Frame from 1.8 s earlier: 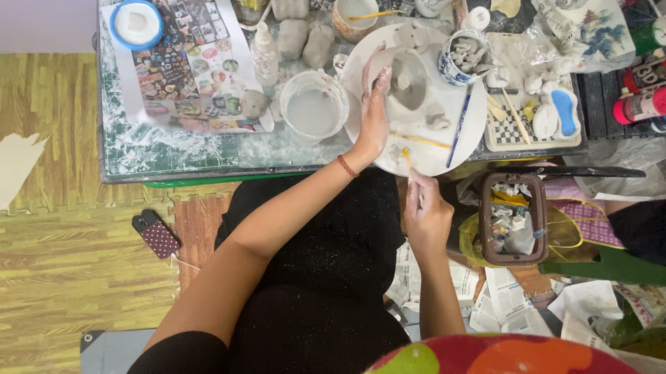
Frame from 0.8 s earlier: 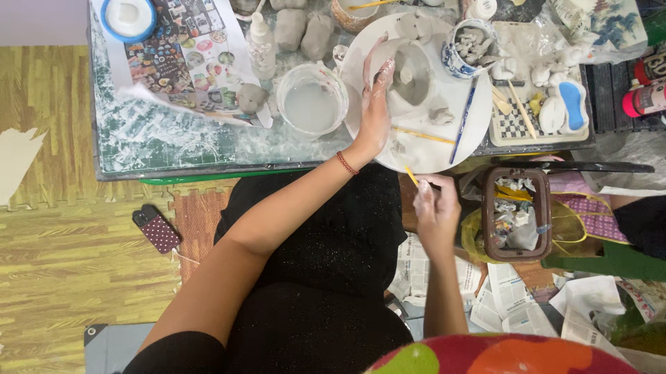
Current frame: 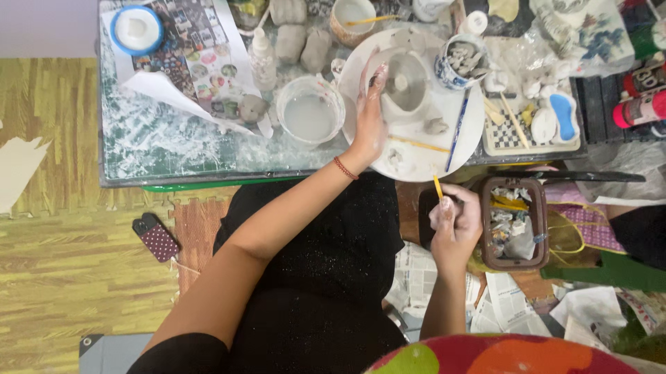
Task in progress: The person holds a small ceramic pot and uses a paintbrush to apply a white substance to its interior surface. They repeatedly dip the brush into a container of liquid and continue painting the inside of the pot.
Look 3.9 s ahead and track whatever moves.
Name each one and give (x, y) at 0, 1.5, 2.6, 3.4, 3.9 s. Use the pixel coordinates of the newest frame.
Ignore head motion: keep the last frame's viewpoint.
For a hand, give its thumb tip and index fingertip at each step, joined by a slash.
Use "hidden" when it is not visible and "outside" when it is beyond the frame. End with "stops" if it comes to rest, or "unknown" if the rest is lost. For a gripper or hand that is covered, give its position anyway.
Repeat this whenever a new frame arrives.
small grey clay pot: (401, 83) (412, 102) stops
yellow sculpting tool: (440, 193) (477, 211) (494, 237) (485, 223) (477, 226)
round white turntable: (411, 104) (437, 118) stops
left hand: (389, 93)/(387, 61) (430, 186)/(474, 167) (430, 193)/(467, 150) (432, 208)/(476, 172) (429, 208)/(477, 171)
right hand: (443, 199)/(446, 191) (484, 222)/(480, 220) (495, 244)/(499, 234) (480, 233)/(499, 236) (469, 236)/(488, 239)

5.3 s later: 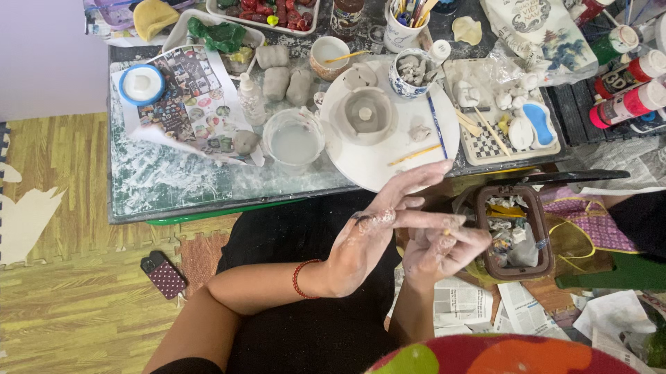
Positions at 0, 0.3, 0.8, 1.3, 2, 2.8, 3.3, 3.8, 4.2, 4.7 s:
yellow sculpting tool: (446, 234) (461, 240) (454, 233) hidden hidden hidden hidden hidden hidden (441, 206)
left hand: (382, 210)/(434, 173) (388, 214)/(437, 178) (390, 215)/(441, 188) (384, 215)/(438, 208) (383, 216)/(441, 227) (380, 213)/(441, 227) (380, 212)/(441, 227) (381, 210)/(439, 207) (382, 210)/(431, 194) (362, 206)/(429, 201)
right hand: (444, 241)/(457, 232) (454, 242)/(468, 237) (446, 239)/(468, 226) (438, 237)/(476, 224) (437, 233)/(468, 222) (441, 227)/(460, 224) (442, 226)/(461, 225) (442, 222)/(459, 225) (439, 219)/(457, 223) (440, 217)/(455, 215)

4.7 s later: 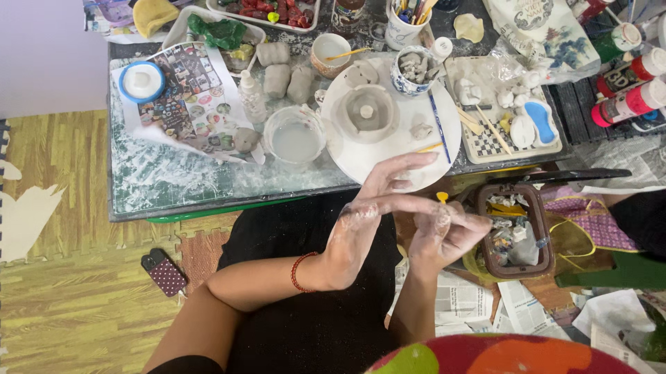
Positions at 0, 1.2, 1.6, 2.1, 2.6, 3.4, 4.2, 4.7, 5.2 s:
small grey clay pot: (366, 112) (367, 105) (370, 105) (410, 158) (410, 203) stops
yellow sculpting tool: (442, 206) (427, 128) stops
blue paintbrush: (439, 123) (439, 123) (439, 123) (444, 109) (487, 115) (546, 241) (525, 246) (520, 242) (519, 244)
left hand: (364, 206)/(431, 201) (388, 136)/(348, 66) (388, 139)/(353, 72) (421, 214)/(390, 114) (414, 258)/(414, 160) (400, 252)/(419, 193) stops
right hand: (441, 217)/(456, 215) (425, 159)/(427, 148) (453, 134)/(460, 134) (445, 122)/(456, 127) (506, 106)/(498, 108) (538, 241)/(556, 232) (519, 248)/(561, 247) (513, 246)/(548, 241) (511, 246)/(548, 243)

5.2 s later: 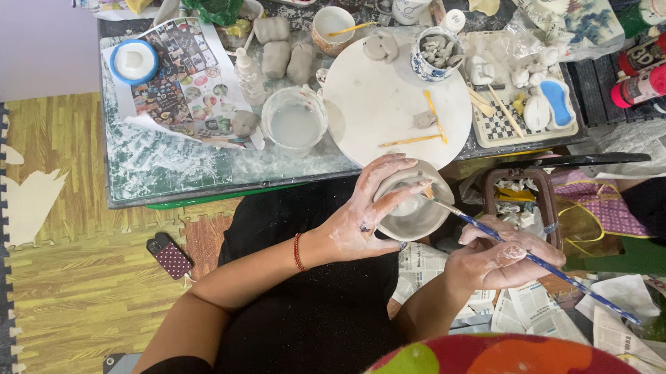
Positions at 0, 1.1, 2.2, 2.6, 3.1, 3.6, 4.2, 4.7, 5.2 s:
small grey clay pot: (412, 202) (410, 200) (394, 190) (350, 173) (354, 175) stops
blue paintbrush: (532, 257) (537, 252) (530, 233) (468, 182) (466, 180) (458, 182) (453, 182) (448, 186) (464, 156)
left hand: (402, 250)/(427, 188) (403, 246)/(422, 187) (401, 236)/(398, 167) (370, 203)/(338, 146) (372, 203)/(343, 146) (372, 202)/(348, 146) (371, 201)/(348, 145) (370, 199)/(342, 142) (374, 200)/(343, 143)
right hand: (519, 241)/(558, 238) (535, 240)/(559, 233) (537, 234)/(551, 220) (468, 174)/(463, 176) (460, 172)/(455, 174) (461, 177)/(455, 179) (453, 176)/(449, 177) (444, 177)/(442, 178) (486, 152)/(491, 143)

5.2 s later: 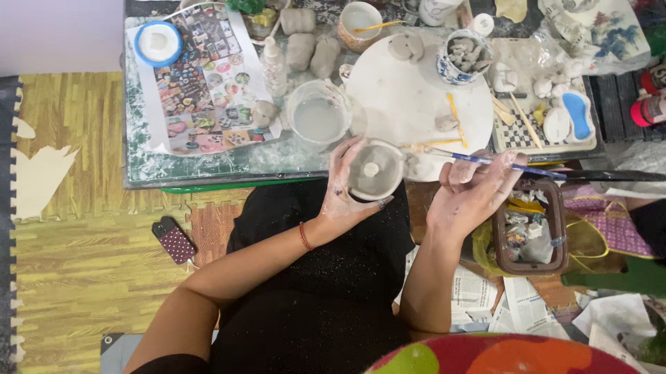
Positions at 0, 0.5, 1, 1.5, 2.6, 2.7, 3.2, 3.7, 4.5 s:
small grey clay pot: (374, 170) (363, 179) (372, 166) stops
blue paintbrush: (489, 162) (360, 116) (498, 178) (459, 190) (458, 185) (457, 187) (456, 185) (474, 183) (476, 173)
left hand: (388, 199)/(363, 140) (386, 202)/(359, 138) (387, 198)/(347, 135) stops
right hand: (510, 160)/(516, 151) (347, 119)/(355, 121) (492, 169)/(486, 169) (450, 179)/(450, 178) (452, 174)/(452, 177) (449, 175)/(450, 178) (455, 176)/(453, 181) (470, 172)/(467, 179) (474, 161)/(470, 168)

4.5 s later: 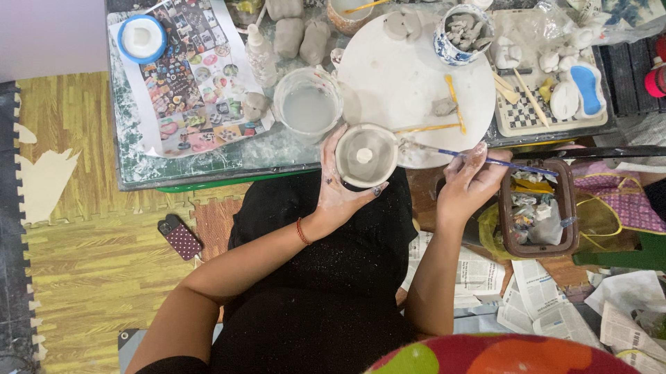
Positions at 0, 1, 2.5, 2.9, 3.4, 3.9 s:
blue paintbrush: (479, 159) (480, 144) (477, 150) (486, 152) (478, 147) (485, 151)
right hand: (477, 146)/(473, 154) (473, 133)/(471, 143) (475, 142)/(471, 146) (487, 142)/(482, 145) (475, 138)/(472, 144) (482, 141)/(477, 146)

